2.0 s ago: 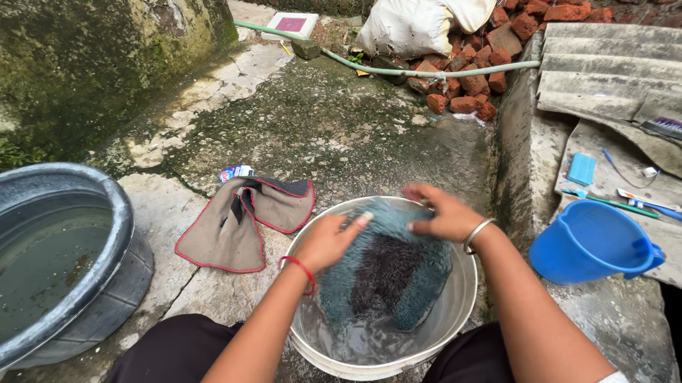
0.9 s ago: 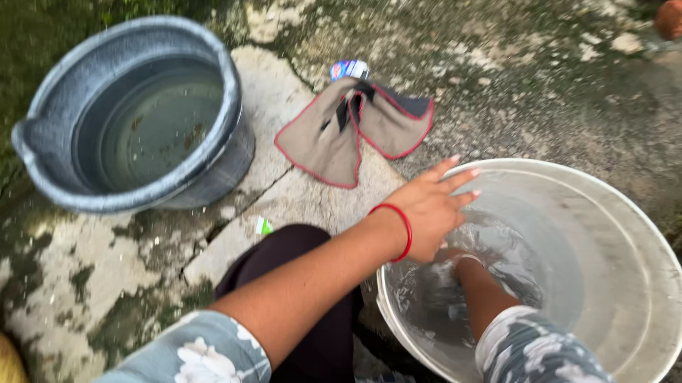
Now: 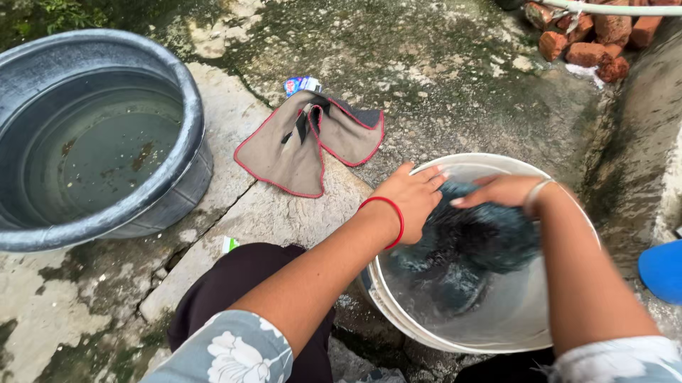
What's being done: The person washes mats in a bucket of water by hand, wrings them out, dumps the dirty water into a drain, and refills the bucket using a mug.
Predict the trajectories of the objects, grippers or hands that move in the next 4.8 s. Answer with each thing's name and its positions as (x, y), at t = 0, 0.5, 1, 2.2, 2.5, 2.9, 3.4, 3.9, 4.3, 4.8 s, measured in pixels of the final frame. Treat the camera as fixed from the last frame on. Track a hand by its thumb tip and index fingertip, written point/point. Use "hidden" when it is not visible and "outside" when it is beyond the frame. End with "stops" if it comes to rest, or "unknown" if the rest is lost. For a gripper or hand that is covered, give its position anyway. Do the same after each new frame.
teal shaggy mat with dark center: (474, 239) (450, 254) (430, 266) (413, 248) (409, 244) (432, 246) (529, 201) (538, 195) (457, 234) (511, 238)
left hand: (413, 222)/(432, 194) (413, 230)/(421, 203) (406, 224)/(426, 196) (408, 227)/(430, 197) (414, 228)/(433, 199) (412, 234)/(430, 197) (535, 275)/(455, 173) (469, 222)/(451, 207) (454, 207)/(457, 195) (479, 252)/(480, 147)
right hand: (460, 203)/(476, 188) (406, 259)/(419, 253) (412, 241)/(423, 233) (409, 282)/(414, 277) (415, 264)/(426, 258) (434, 228)/(445, 232) (587, 126)/(581, 120) (676, 134)/(664, 140) (493, 258)/(493, 172) (515, 221)/(505, 186)

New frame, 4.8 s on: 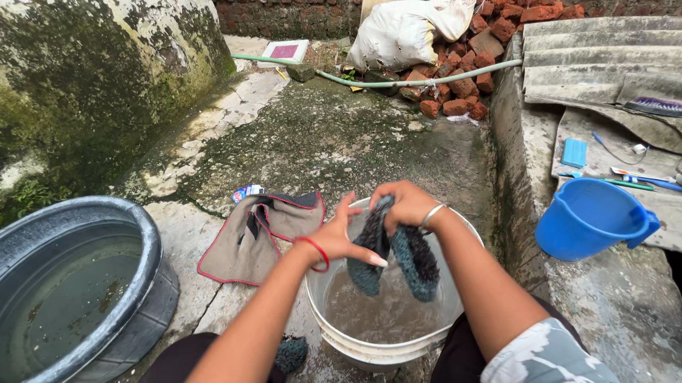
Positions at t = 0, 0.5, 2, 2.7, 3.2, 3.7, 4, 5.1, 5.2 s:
teal shaggy mat with dark center: (394, 247) (378, 254) (371, 264) (359, 204) (359, 200) (385, 166) (379, 163) (362, 172) (356, 172)
left hand: (373, 265)/(351, 192) (396, 249)/(385, 213) (388, 251)/(375, 234) (379, 198)/(370, 182) (380, 185)/(371, 175) (388, 227)/(394, 216) (392, 243)/(392, 232) (387, 236)/(382, 224) (381, 234)/(380, 222)
right hand: (390, 233)/(375, 212) (367, 212)/(361, 191) (336, 208)/(337, 183) (349, 238)/(343, 226) (352, 219)/(353, 208) (370, 191)/(370, 188) (363, 193)/(360, 192) (354, 204)/(354, 204) (347, 204)/(352, 185)

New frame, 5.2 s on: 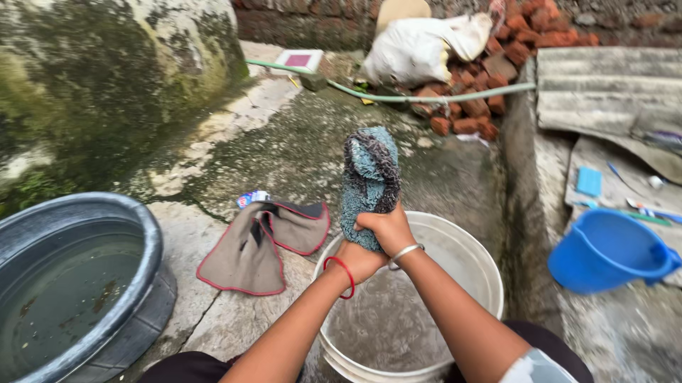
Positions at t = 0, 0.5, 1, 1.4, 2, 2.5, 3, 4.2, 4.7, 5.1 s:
teal shaggy mat with dark center: (370, 186) (258, 195) (253, 238) stops
maroon and teal shaggy mat: hidden (273, 370) (273, 370) (260, 369) (268, 376) (226, 299) (327, 211) (400, 299) (401, 283) (396, 291)
left hand: (390, 250)/(389, 237) (265, 229)/(232, 210) (243, 340)/(235, 312) (235, 347)/(231, 340) (245, 343)/(239, 334) (187, 254)/(164, 268) (273, 208)/(277, 199) (411, 251)/(404, 230) (399, 267)/(389, 240) (386, 257)/(380, 250)
right hand: (358, 217)/(363, 199) (241, 217)/(283, 175) (261, 335)/(269, 318) outside/(274, 336) outside/(286, 356) (213, 299)/(224, 277) (353, 227)/(347, 192) (403, 276)/(401, 260) (415, 265)/(402, 236) (409, 266)/(403, 239)

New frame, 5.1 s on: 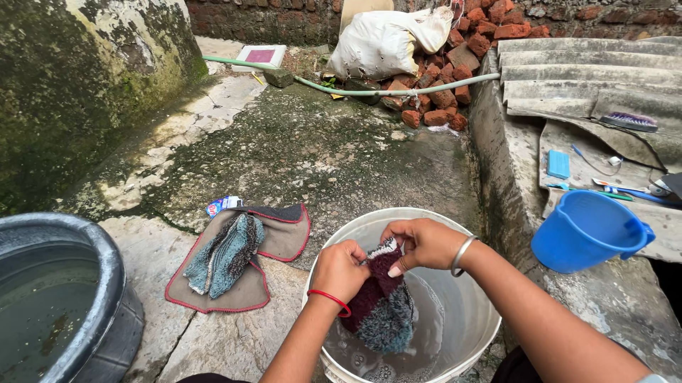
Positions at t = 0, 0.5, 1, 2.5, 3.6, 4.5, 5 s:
maroon and teal shaggy mat: (380, 301) (386, 279) (383, 312) (377, 303) (386, 297) (376, 302) (370, 305)
left hand: (368, 267)/(362, 261) (367, 252)/(343, 251) (358, 287)/(357, 271) (352, 323)/(349, 258) (385, 313)/(388, 288) (371, 353)/(369, 345) (374, 264)/(383, 263)
right hand: (394, 276)/(385, 248) (406, 242)/(408, 232) (389, 270)/(397, 259) (381, 296)/(384, 287) (403, 271)/(398, 265) (402, 270)/(398, 265) (404, 292)/(387, 281)

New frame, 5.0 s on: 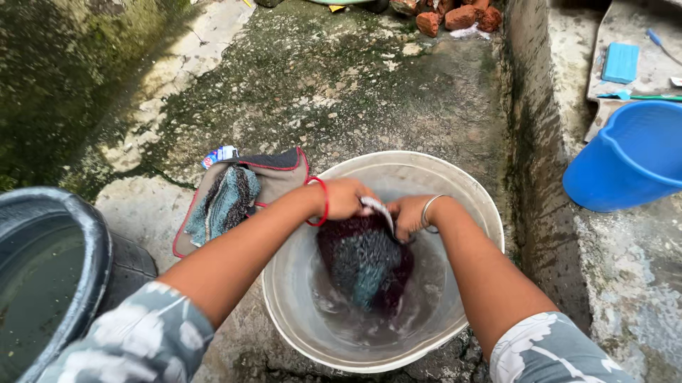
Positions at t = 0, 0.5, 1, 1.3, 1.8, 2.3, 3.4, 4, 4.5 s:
maroon and teal shaggy mat: (365, 259) (364, 261) (362, 264) (361, 266) (362, 236) (372, 189) (381, 215) (374, 209) (358, 266)
left hand: (367, 214)/(379, 212) (372, 302)/(375, 290) (357, 273)/(361, 264) (374, 227)/(374, 224) (386, 144)/(362, 135) (368, 51)/(362, 61) (401, 258)/(391, 173) (379, 223)/(356, 154) (390, 278)/(387, 220)
right hand: (405, 242)/(387, 229) (401, 237)/(403, 228) (412, 238)/(396, 220) (396, 258)/(388, 239) (367, 162)/(378, 143) (345, 236)/(383, 161) (402, 226)/(403, 208) (400, 210)/(365, 143) (332, 223)/(316, 183)

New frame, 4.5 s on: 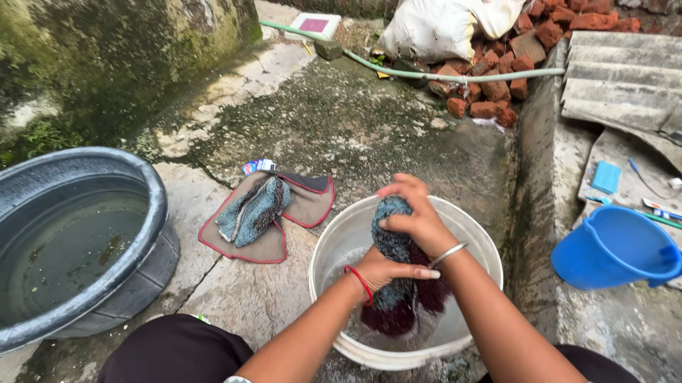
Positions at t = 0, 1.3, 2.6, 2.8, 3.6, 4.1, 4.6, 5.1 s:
maroon and teal shaggy mat: (399, 266) (386, 254) (413, 208) (414, 202) (428, 176) (424, 176) (414, 178) (272, 140)
left hand: (425, 278)/(424, 238) (417, 246)/(410, 221) (433, 206)/(419, 190) (434, 203)/(407, 169) (416, 267)/(407, 259) (417, 250)/(411, 247) (405, 251)/(389, 217) (282, 198)/(271, 149)
right hand: (387, 227)/(380, 196) (404, 222)/(404, 177) (390, 228)/(393, 219) (393, 224)/(397, 211) (395, 215)/(402, 199) (400, 220)/(404, 204) (389, 220)/(395, 213) (271, 149)/(312, 123)

